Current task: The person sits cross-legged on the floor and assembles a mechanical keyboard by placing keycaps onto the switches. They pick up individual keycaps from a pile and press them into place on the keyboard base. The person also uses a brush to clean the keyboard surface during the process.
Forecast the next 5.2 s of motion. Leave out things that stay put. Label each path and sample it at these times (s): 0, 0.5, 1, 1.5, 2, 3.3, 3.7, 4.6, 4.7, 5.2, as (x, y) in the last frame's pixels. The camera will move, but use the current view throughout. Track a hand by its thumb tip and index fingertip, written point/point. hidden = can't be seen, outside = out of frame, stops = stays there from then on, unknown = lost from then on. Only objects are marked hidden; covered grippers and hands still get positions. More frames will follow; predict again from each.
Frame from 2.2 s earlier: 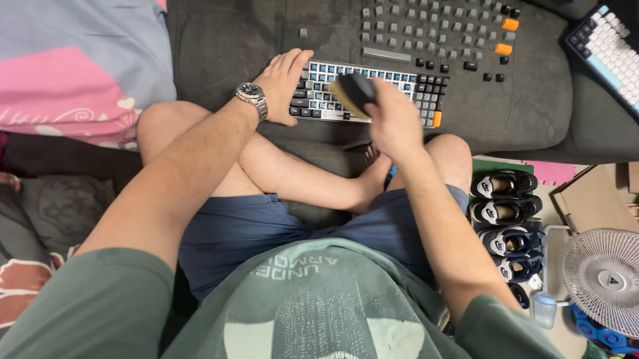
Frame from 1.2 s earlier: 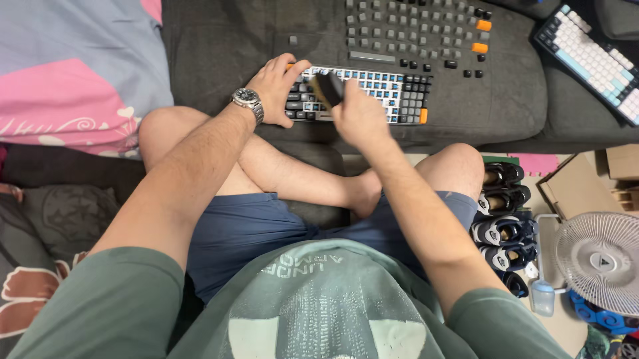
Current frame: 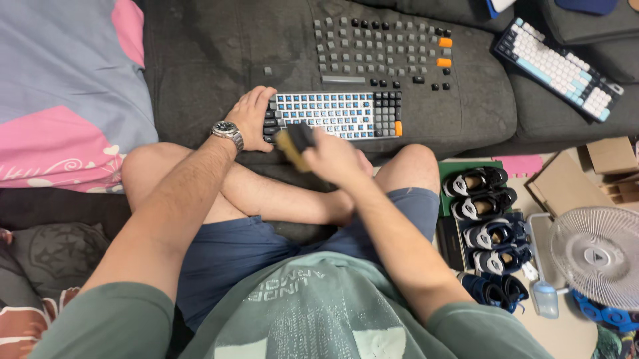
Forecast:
black brush with yellow bristles: (296, 145) (449, 117) (448, 118) (440, 105) stops
gray keycap: (268, 71) (268, 71) (261, 59) (283, 110) (282, 110) (304, 120) hidden hidden hidden hidden
left hand: (271, 147)/(274, 89) (257, 82)/(254, 65) (265, 69)/(262, 63) (283, 121)/(284, 112) (284, 120)/(285, 112) (279, 129)/(255, 115) (279, 129)/(255, 115) (284, 134)/(289, 107) (279, 147)/(289, 96) (264, 148)/(281, 89)
right hand: (311, 151)/(319, 141) (466, 116)/(462, 123) (475, 116)/(482, 120) (290, 121)/(288, 107) (289, 119)/(289, 110) (303, 126)/(305, 122) (389, 94)/(409, 95) (391, 91)/(400, 97) (388, 94)/(400, 97) (396, 104)/(396, 116)

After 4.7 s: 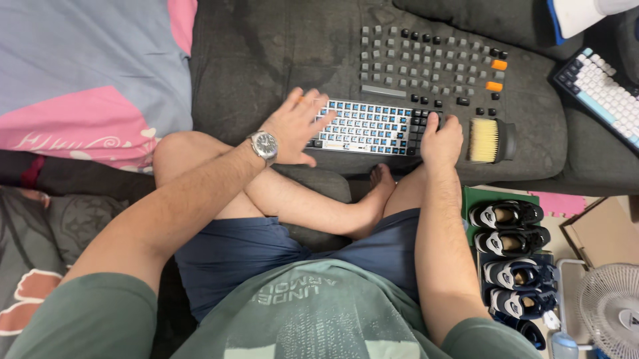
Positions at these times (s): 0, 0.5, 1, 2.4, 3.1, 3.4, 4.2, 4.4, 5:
gray keycap: (365, 30) (365, 30) (365, 30) (369, 25) (333, 74) (315, 98) (308, 99) (310, 100) (314, 103)
left hand: (311, 161)/(330, 112) (296, 158)/(322, 100) (299, 155)/(316, 94) (290, 78)/(291, 73) (297, 89)/(297, 90) (302, 95)/(301, 97) (310, 105)/(301, 99) stops
right hand: (433, 116)/(446, 121) (440, 127)/(438, 139) (449, 123)/(438, 140) (371, 35)/(370, 28) (339, 82)/(341, 75) (318, 109)/(319, 100) (316, 109)/(314, 97) (313, 110)/(317, 104) (316, 110)/(319, 108)

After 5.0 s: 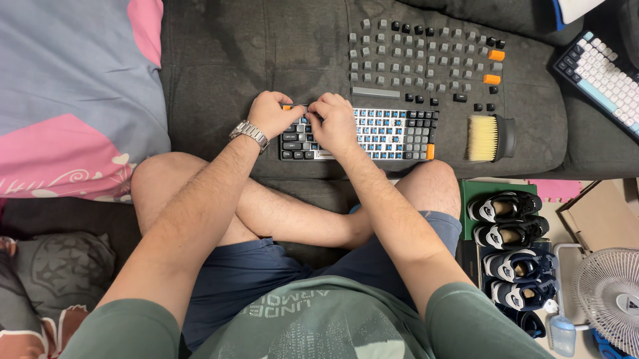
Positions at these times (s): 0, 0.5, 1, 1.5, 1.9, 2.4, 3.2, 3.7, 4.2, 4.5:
gray keycap: (352, 37) (352, 37) (352, 37) (358, 35) (342, 66) (308, 118) (308, 118) (306, 117) hidden hidden
left hand: (301, 111)/(289, 105) (306, 112)/(291, 107) (306, 112)/(292, 107) (291, 87)/(291, 104) (290, 91)/(289, 104) (296, 105)/(291, 102) (304, 118)/(290, 103) (305, 119)/(291, 104) (308, 111)/(290, 105) (304, 102)/(291, 104)
right hand: (308, 115)/(311, 112) (328, 111)/(329, 104) (348, 80)/(352, 74) (362, 44)/(361, 36) (343, 68)/(345, 62) (310, 125)/(310, 114) (309, 124)/(313, 120) (325, 123)/(327, 120) (333, 116)/(333, 112) (367, 65)/(365, 53)

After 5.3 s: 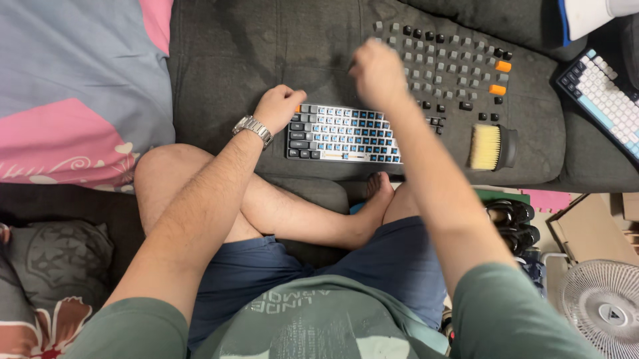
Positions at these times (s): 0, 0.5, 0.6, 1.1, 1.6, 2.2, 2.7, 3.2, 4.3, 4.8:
gray keycap: (353, 68) (323, 122) (323, 122) (318, 124) hidden hidden hidden hidden hidden hidden
gray keycap: (368, 70) (368, 70) (368, 70) (368, 70) (368, 70) (367, 62) (359, 73) (334, 126) (340, 125) (329, 129)
left hand: (302, 93)/(294, 100) (313, 123)/(297, 98) (314, 124)/(298, 98) (314, 124)/(297, 98) (316, 126)/(299, 100) (311, 124)/(299, 99) (314, 116)/(299, 98) (314, 103)/(301, 82) (306, 98)/(302, 92) (318, 131)/(289, 105)
right hand: (354, 69)/(359, 63) (322, 131)/(323, 122) (322, 131)/(323, 122) (323, 130)/(324, 125) (378, 70)/(377, 60) (370, 68)/(371, 60) (360, 78)/(364, 70) (331, 131)/(330, 129) (338, 133)/(337, 125) (326, 136)/(326, 128)

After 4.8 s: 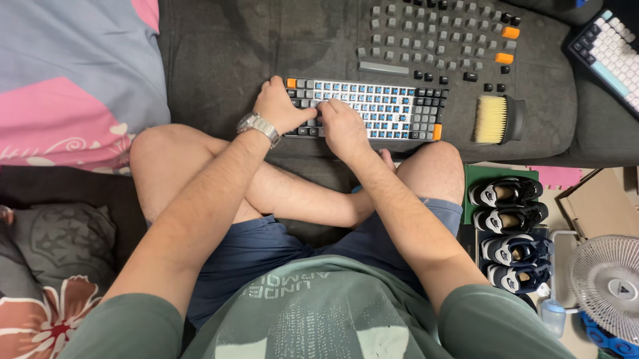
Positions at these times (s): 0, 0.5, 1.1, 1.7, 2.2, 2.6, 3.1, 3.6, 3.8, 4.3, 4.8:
black brush with yellow bristles: (499, 120) (499, 120) (499, 120) (499, 120) (492, 128) (512, 133) (457, 136) (433, 145) (495, 113) (479, 114) (482, 112)
gray keycap: (361, 52) (361, 52) (361, 52) (361, 52) (362, 51) (397, 52) (401, 107) (376, 111) (319, 90) (311, 106) (311, 114)
left hand: (313, 113)/(281, 86) (304, 111)/(281, 89) (311, 116)/(278, 89) (311, 108)/(279, 83) (357, 61)/(359, 51) (379, 56)/(389, 51) (378, 105)/(390, 102) (363, 112)/(370, 104) (314, 90)/(313, 82) (307, 114)/(306, 104) (309, 122)/(311, 110)
right hand: (321, 119)/(321, 110) (321, 122)/(324, 113) (321, 120)/(321, 116) (401, 107)/(409, 97) (484, 126)/(512, 128) (496, 136)/(526, 134) (423, 140)/(467, 121) (418, 151)/(455, 135) (492, 107)/(512, 111) (474, 109)/(505, 103) (501, 104)/(519, 105)

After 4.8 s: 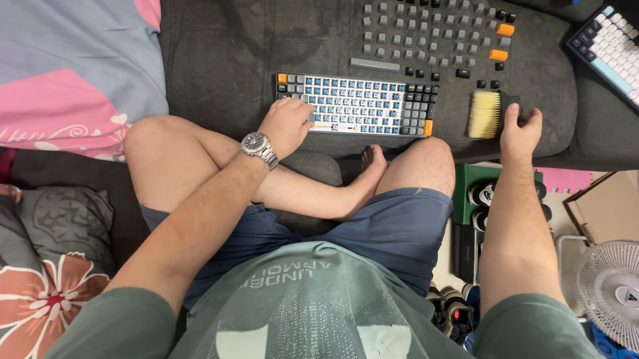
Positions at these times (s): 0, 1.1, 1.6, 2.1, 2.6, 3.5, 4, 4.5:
black brush with yellow bristles: (492, 115) (498, 119) (498, 119) (498, 119) (498, 119) (498, 119) (498, 119) (497, 133)
left hand: (311, 124)/(313, 112) (313, 124)/(311, 116) (318, 120)/(312, 121) (312, 119)/(309, 111) (311, 122)/(273, 90) (312, 124)/(277, 96) (310, 105)/(280, 77) (375, 11)/outside
right hand: (512, 106)/(532, 107) (321, 128)/(322, 123) (322, 124)/(323, 118) (319, 127)/(319, 122) (319, 124)/(319, 119) (322, 128)/(323, 123) (381, 115)/(390, 106) (494, 131)/(524, 133)

